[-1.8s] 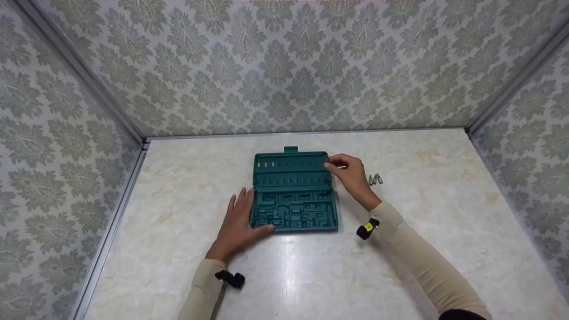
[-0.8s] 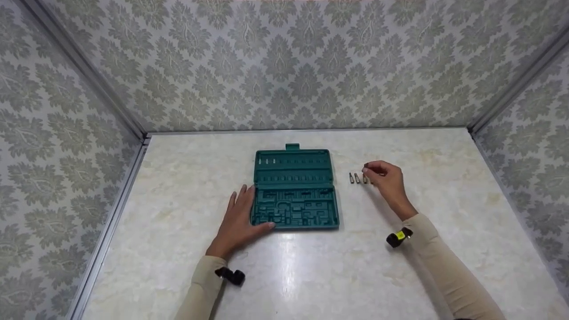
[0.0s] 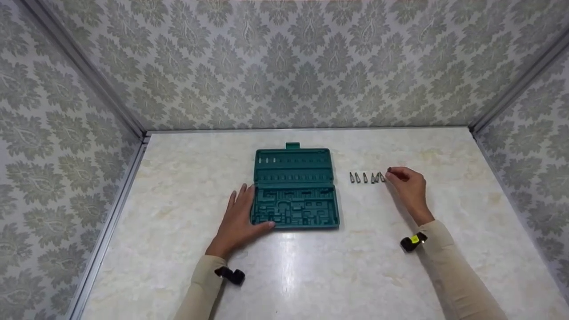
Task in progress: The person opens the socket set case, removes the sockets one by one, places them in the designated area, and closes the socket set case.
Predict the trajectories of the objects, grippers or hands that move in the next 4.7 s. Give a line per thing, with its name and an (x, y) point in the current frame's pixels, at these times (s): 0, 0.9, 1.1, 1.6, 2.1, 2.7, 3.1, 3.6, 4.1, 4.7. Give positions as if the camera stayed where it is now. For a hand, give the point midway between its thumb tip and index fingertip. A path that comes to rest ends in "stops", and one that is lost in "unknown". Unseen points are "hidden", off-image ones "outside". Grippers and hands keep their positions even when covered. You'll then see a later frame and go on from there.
right hand: (381, 170) (380, 173) (380, 173) (379, 172) (382, 171) (353, 162) (330, 159) (307, 158) (288, 159) (273, 159)

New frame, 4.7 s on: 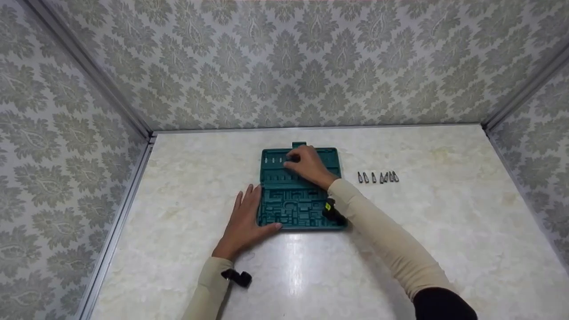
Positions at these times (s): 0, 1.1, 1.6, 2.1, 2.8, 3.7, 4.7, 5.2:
small silver bit socket: (281, 160) (281, 160) (281, 159) (286, 148) (313, 157) (343, 177) (393, 171) (402, 172)
right hand: (279, 159) (275, 157) (275, 156) (280, 150) (306, 158) (336, 176) (384, 170) (394, 172)

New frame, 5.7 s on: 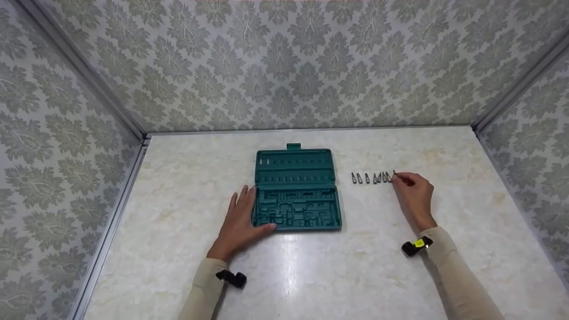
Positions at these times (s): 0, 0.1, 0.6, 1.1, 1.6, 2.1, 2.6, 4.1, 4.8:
right hand: (388, 173) (388, 173) (387, 174) (386, 174) (372, 166) (348, 163) (326, 162) (269, 160) (263, 159)

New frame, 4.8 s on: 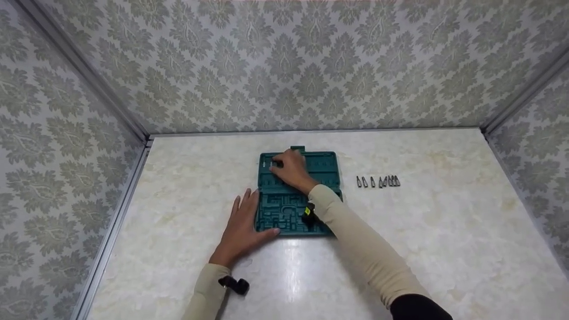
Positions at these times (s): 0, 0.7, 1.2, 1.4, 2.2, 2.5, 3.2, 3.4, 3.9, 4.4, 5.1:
small silver bit socket: (271, 164) (271, 163) (271, 163) (272, 163) (291, 159) (308, 161) (359, 172) (377, 173) (403, 177) stops
right hand: (266, 161) (267, 161) (266, 160) (266, 160) (285, 160) (303, 162) (353, 171) (369, 173) (394, 176) stops

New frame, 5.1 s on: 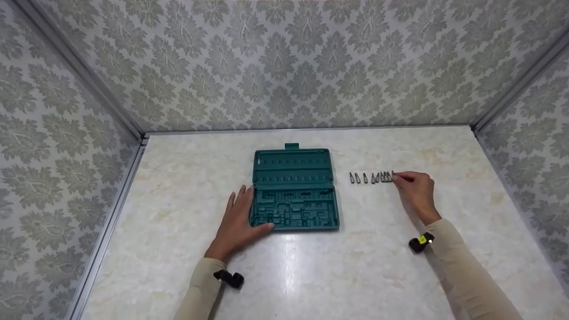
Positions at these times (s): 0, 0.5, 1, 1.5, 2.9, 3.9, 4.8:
right hand: (387, 173) (384, 167) (359, 164) (339, 163) (288, 161) (268, 160) (256, 158)

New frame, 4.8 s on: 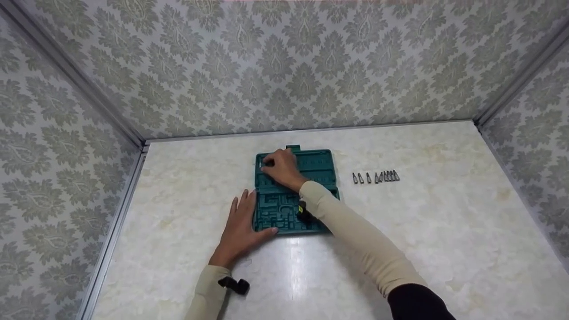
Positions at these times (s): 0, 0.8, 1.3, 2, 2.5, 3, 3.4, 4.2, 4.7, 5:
small silver bit socket: (260, 164) (261, 165) (260, 164) (261, 160) (275, 159) (295, 163) (306, 163) (334, 171) (357, 169) (376, 166)
right hand: (257, 162) (255, 162) (255, 162) (257, 158) (269, 160) (288, 163) (299, 163) (326, 171) (350, 169) (368, 167)

